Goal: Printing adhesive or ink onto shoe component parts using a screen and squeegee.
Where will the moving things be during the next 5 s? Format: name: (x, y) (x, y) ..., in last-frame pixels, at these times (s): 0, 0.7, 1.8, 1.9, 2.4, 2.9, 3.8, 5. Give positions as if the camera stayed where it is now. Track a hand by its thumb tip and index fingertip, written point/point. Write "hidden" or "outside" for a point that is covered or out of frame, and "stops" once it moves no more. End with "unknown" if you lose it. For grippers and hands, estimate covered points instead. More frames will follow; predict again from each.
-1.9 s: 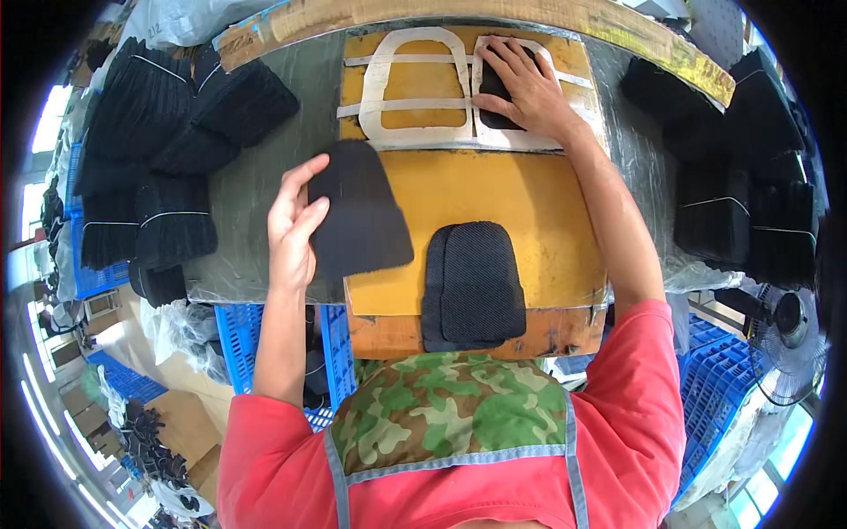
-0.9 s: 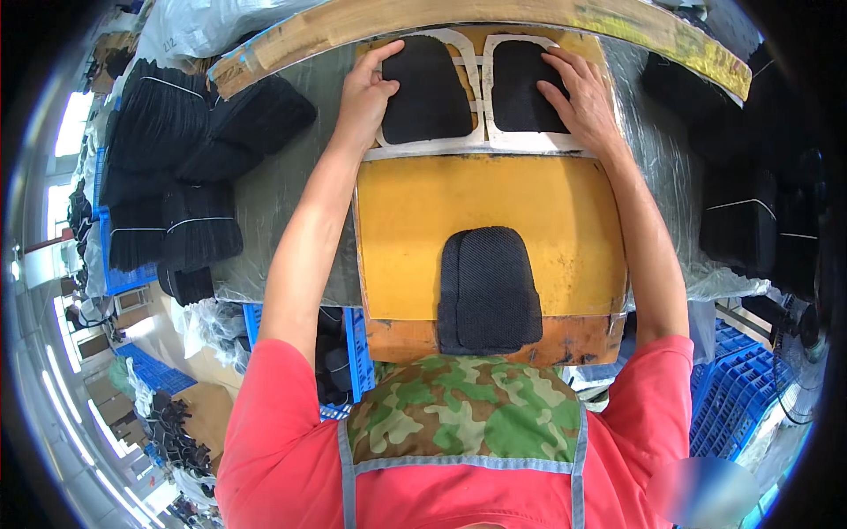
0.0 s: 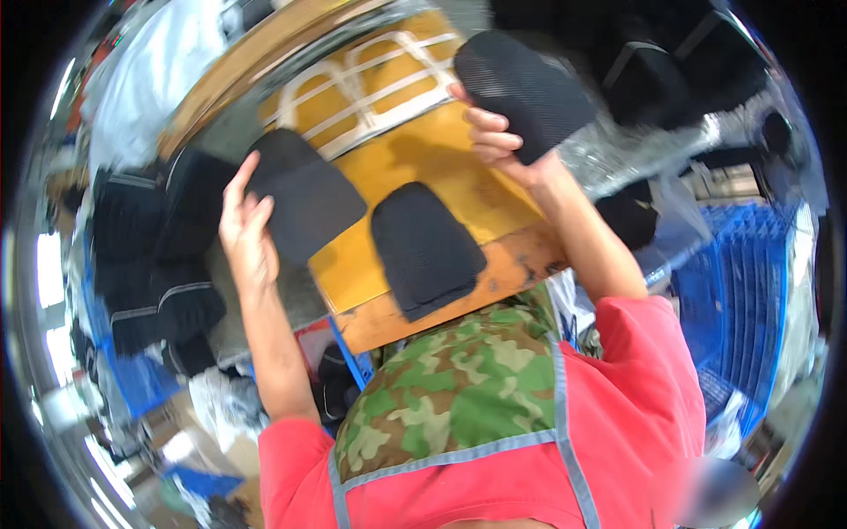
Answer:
black fabric shoe piece: (304, 196) (317, 211) (341, 215) (341, 216) (330, 224) (325, 226) (335, 217) (337, 214)
black fabric shoe piece: (524, 95) (549, 101) (397, 74) (401, 75) (389, 82) (385, 81) (398, 80) (399, 77)
left hand: (272, 201)/(251, 160) (287, 214)/(268, 176) (305, 227)/(291, 199) (307, 225)/(294, 198) (300, 228)/(283, 201) (298, 230)/(279, 202) (303, 224)/(287, 198) (306, 222)/(287, 195)
right hand: (498, 93)/(450, 91) (523, 95)/(471, 94) (374, 90)/(370, 53) (376, 92)/(375, 53) (367, 88)/(362, 60) (359, 114)/(356, 72) (371, 88)/(368, 63) (376, 102)/(379, 53)

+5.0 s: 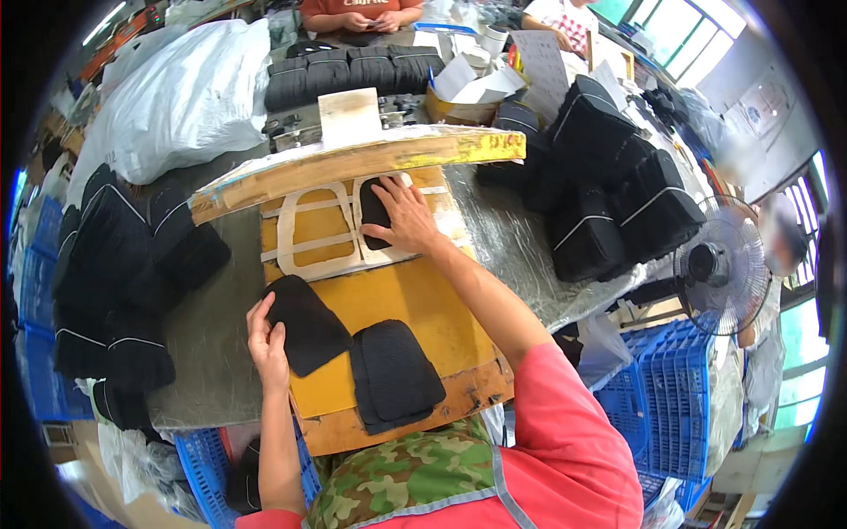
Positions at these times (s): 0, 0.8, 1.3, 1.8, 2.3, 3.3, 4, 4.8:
black fabric shoe piece: (307, 325) (318, 224) stops
wooden printing screen frame: (357, 155) (357, 155) (357, 155) (357, 155) (357, 155) (357, 155) (330, 157) (339, 218)
wooden squeegee: (349, 116) (349, 116) (349, 116) (349, 116) (349, 116) (349, 116) (349, 116) (353, 138)
left hand: (279, 325)/(268, 295) (299, 210)/(301, 192) (331, 221)/(311, 196) (332, 220)/(328, 193) (328, 227)/(319, 197) (352, 241)/(340, 203) (188, 224)/(194, 194) (285, 308)/(284, 301)
right hand: (362, 231)/(375, 185) (366, 222)/(376, 185) (367, 221)/(378, 184) (360, 226)/(371, 189) (359, 227)/(370, 187) (374, 217)/(372, 188) (375, 228)/(372, 208) (372, 139)/(370, 107)

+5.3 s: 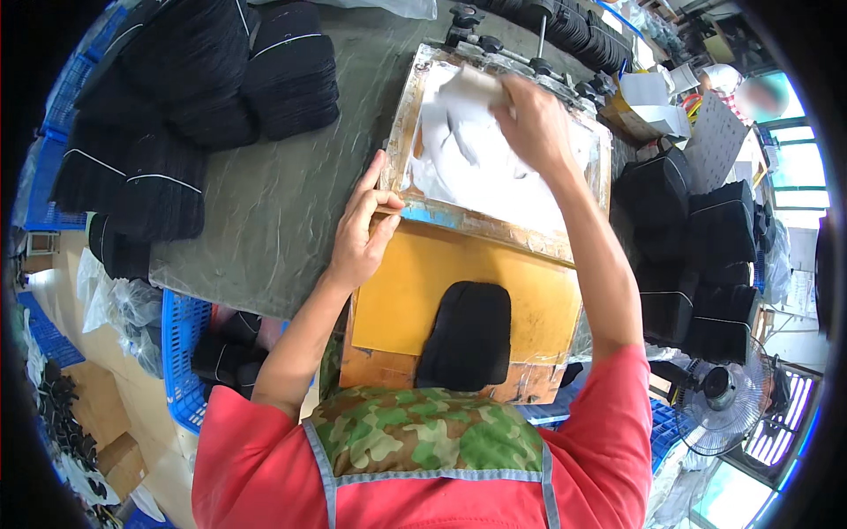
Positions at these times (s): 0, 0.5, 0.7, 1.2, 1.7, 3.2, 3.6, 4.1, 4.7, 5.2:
wooden printing screen frame: (500, 149) (500, 150) (496, 150) (503, 151) (503, 157) (525, 97) (568, 118) (505, 165) (511, 170) (514, 170)
wooden squeegee: (487, 90) (494, 93) (469, 113) (477, 107) (554, 142) (581, 84) (581, 84) (559, 101) (575, 112) (591, 149)
left hand: (391, 214)/(393, 208) (393, 214)/(395, 208) (389, 216)/(391, 212) (389, 217)/(393, 212) (385, 212)/(390, 205) (401, 122)/(410, 103) (349, 74)/(375, 15) (384, 207)/(384, 200) (386, 206)/(386, 201) (391, 205)/(389, 199)
right hand: (498, 115)/(500, 109) (501, 114)/(502, 97) (489, 126)/(488, 117) (498, 123)/(497, 111) (577, 159)/(571, 142) (547, 172)/(554, 158) (641, 181)/(636, 171) (556, 95)/(571, 67) (566, 111)/(560, 95) (581, 151)/(582, 131)

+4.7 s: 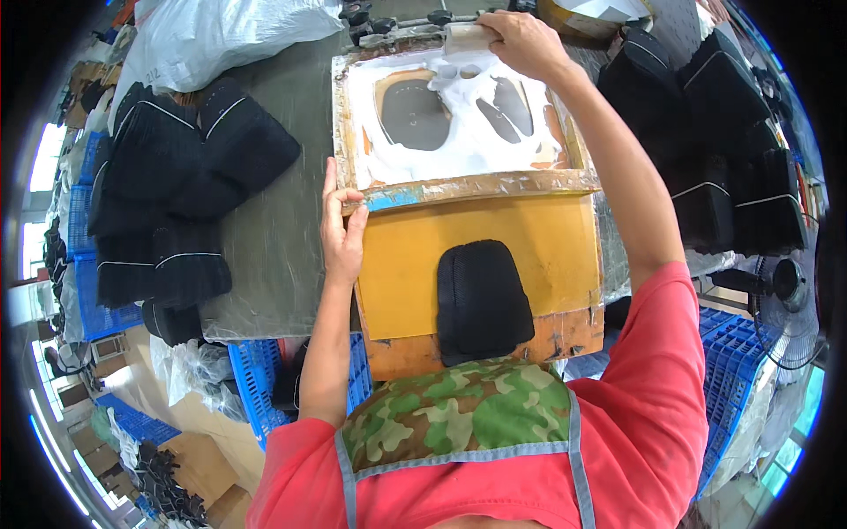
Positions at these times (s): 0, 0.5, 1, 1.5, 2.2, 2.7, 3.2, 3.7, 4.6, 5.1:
black fabric shoe piece: hidden hidden hidden hidden (415, 127) (407, 128) (297, 218) (300, 232) (304, 238) (304, 238)
black fabric shoe piece: hidden hidden hidden hidden (495, 119) (607, 177) (617, 176) (609, 182) stops
black fabric shoe piece: (491, 298) (491, 298) (491, 298) (491, 298) (491, 298) (491, 298) (491, 298) (491, 298) (500, 118) (492, 119)
wooden printing screen frame: (458, 124) (458, 123) (450, 121) (464, 99) (456, 50) stops
wooden squeegee: (476, 40) (506, 63) (508, 78) (464, 14) stops
left hand: (358, 207)/(357, 203) (362, 204)/(359, 201) (360, 206)/(358, 203) (298, 169)/(291, 135) (375, 126)/(374, 111) (370, 120)/(365, 108) (273, 220)/(267, 203) (270, 237)/(272, 221) (452, 293)/(456, 249) (447, 293)/(452, 273)
right hand: (489, 44)/(477, 32) (522, 73)/(512, 54) (522, 91)/(514, 69) (648, 37)/(641, 16) (512, 107)/(514, 95) (626, 169)/(630, 150) (632, 185)/(636, 162) (524, 254)/(512, 219) (503, 87)/(504, 68) (469, 114)/(479, 79)

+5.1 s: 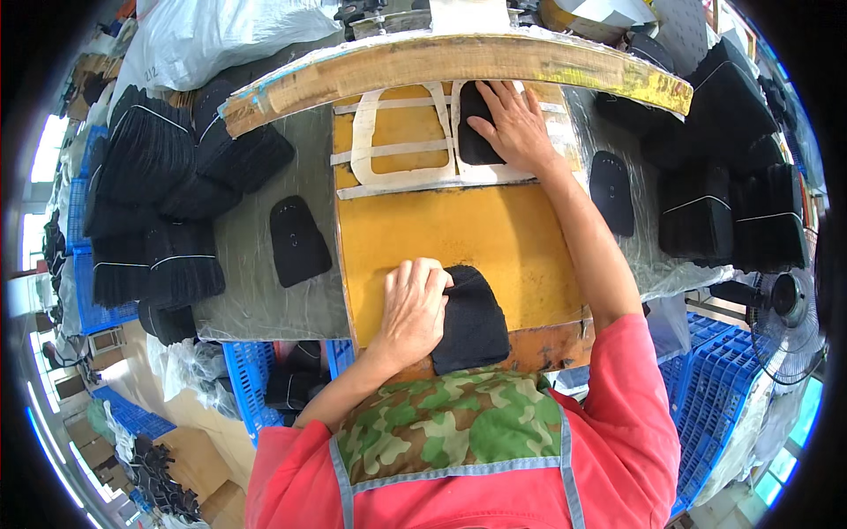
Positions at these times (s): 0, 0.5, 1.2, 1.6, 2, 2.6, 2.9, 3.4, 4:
black fabric shoe piece: (464, 316) (448, 291) (421, 236) (404, 182) (405, 132) (410, 127) (413, 126) (410, 129) (407, 130)
left hand: (440, 301)/(445, 282) (421, 287)/(417, 257) (387, 223)/(395, 185) (373, 166)/(383, 134) (413, 123)/(400, 93) (442, 123)/(431, 86) (436, 127)/(423, 88) (443, 155)/(428, 108) (373, 124)/(353, 98)
right hand: (471, 119)/(482, 82) (461, 134)/(476, 88) (460, 137)/(480, 87) (477, 116)/(484, 88) (475, 118)/(483, 89) (474, 120)/(482, 90) (467, 135)/(483, 91) (472, 136)/(488, 95) (501, 115)/(501, 94)

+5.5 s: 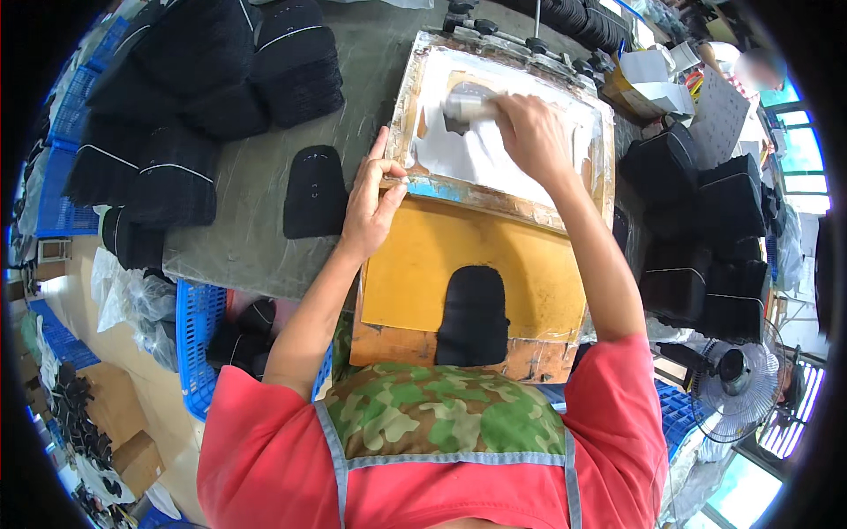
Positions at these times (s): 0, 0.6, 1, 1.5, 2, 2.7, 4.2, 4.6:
black fabric shoe piece: hidden hidden hidden (546, 152) (541, 152) (603, 240) stops
wooden printing screen frame: (504, 130) (511, 133) (547, 147) (593, 99) (570, 90) stops
wooden squeegee: (482, 108) (553, 173) (558, 71) (555, 44) stops
left hand: (402, 184)/(400, 176) (392, 182)/(392, 177) (397, 177)/(402, 169) (381, 41)/outside (441, 114)/(444, 98) (435, 111)/(440, 91) (433, 116)/(447, 98) (433, 114)/(448, 101)
right hand: (506, 117)/(499, 106) (566, 178)/(558, 159) (575, 65)/(575, 43) (577, 166)/(571, 151) (561, 148)/(566, 136) (620, 237)/(633, 224) (594, 218)/(616, 208) (594, 217)/(612, 206)

